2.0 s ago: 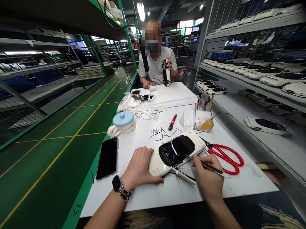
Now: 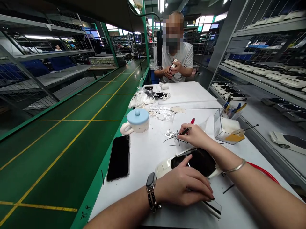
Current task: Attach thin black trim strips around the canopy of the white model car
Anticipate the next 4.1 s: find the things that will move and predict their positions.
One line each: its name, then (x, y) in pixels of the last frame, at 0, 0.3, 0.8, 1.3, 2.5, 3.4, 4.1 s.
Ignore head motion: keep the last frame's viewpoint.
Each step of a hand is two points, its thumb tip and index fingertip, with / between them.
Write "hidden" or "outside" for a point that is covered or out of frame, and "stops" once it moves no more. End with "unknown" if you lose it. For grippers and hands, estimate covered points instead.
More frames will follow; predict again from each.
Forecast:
metal tweezers: (185, 132) (186, 131) (200, 129) (186, 130) outside outside outside
thin black trim strip: hidden hidden hidden (177, 136) (237, 182) (234, 177) (225, 171)
left hand: (211, 200)/(211, 201) (210, 200)/(210, 201) (210, 191)/(209, 195) (212, 191)/(211, 195) (227, 180)/(232, 182) (226, 178)/(230, 182) (214, 178)/(221, 167)
right hand: (178, 136)/(180, 135) (178, 136)/(181, 135) (187, 131)/(192, 133) (180, 134)/(184, 135) (299, 209)/outside (295, 201)/outside (279, 193)/(300, 201)

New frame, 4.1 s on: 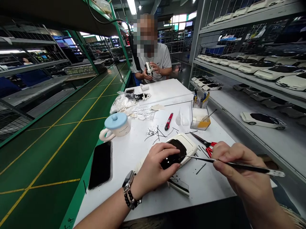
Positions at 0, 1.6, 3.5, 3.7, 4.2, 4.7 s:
metal tweezers: (237, 165) hidden hidden (217, 144) (200, 143) (203, 139)
red-handled scissors: (208, 146) hidden (225, 152) (232, 152) stops
thin black trim strip: (185, 155) (177, 173) (176, 171) (177, 172) hidden hidden
left hand: (177, 163)/(182, 152) (175, 181)/(176, 182) (173, 180)/(163, 185) (174, 178)/(163, 185) (174, 173)/(166, 184) (177, 170)/(168, 182)

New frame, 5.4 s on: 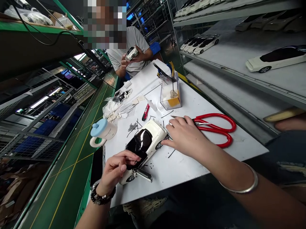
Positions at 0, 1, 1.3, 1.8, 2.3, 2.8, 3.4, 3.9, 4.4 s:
small translucent glue bottle: (153, 106) (153, 106) (153, 106) (153, 106) (153, 106) (143, 112) (149, 160) (142, 162) (140, 164)
thin black trim strip: hidden (129, 161) (130, 161) (132, 162) (133, 163) (125, 164) (112, 166) (109, 169) (110, 169)
left hand: (127, 167)/(123, 177) (125, 181)/(123, 189) (123, 184)/(122, 191) unknown
right hand: (162, 140)/(169, 130) (170, 162)/(170, 158) (159, 159)/(159, 156) (167, 162)/(166, 163) (143, 115)/(150, 102) (131, 112)/(142, 110) (135, 160)/(145, 164) (131, 162)/(138, 167) (132, 162)/(137, 169)

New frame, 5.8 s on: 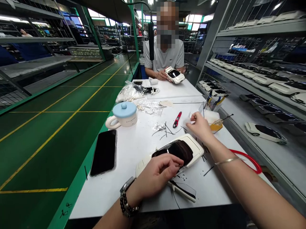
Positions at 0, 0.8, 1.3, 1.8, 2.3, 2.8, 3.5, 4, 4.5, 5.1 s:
metal tweezers: (216, 150) (217, 146) (213, 183) (211, 185) (212, 191) (215, 191) (210, 190) (202, 174) (215, 163) (207, 167)
left hand: (176, 165)/(176, 179) (178, 176)/(175, 189) (178, 184)/(175, 195) (176, 188)/(173, 190) (181, 193)/(179, 172) (183, 190)/(179, 172) (183, 192)/(179, 176) (182, 191)/(177, 180) stops
right hand: (189, 124)/(193, 120) (224, 153)/(223, 151) (202, 175)/(208, 182) (202, 178)/(209, 185) (198, 179)/(208, 188) (201, 178)/(209, 187) (197, 177)/(206, 187) (191, 169)/(196, 170) (200, 160)/(203, 164) (195, 165)/(199, 169)

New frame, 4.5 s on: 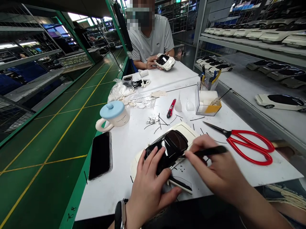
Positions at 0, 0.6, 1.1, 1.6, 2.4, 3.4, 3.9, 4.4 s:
metal tweezers: (207, 152) (201, 157) (178, 157) outside hidden (229, 172) (249, 128) (264, 94)
thin black applicator stick: (223, 95) (223, 95) (223, 95) (223, 95) hidden (189, 162) (217, 127) (242, 95)
left hand: (177, 185)/(171, 175) (177, 185)/(171, 174) (176, 184)/(172, 172) (168, 180)/(168, 167) (167, 179)/(169, 166) (171, 181)/(165, 159) unknown
right hand: (189, 152)/(193, 156) (188, 156)/(193, 160) (177, 157)/(175, 161) (284, 99)/(269, 97) unknown

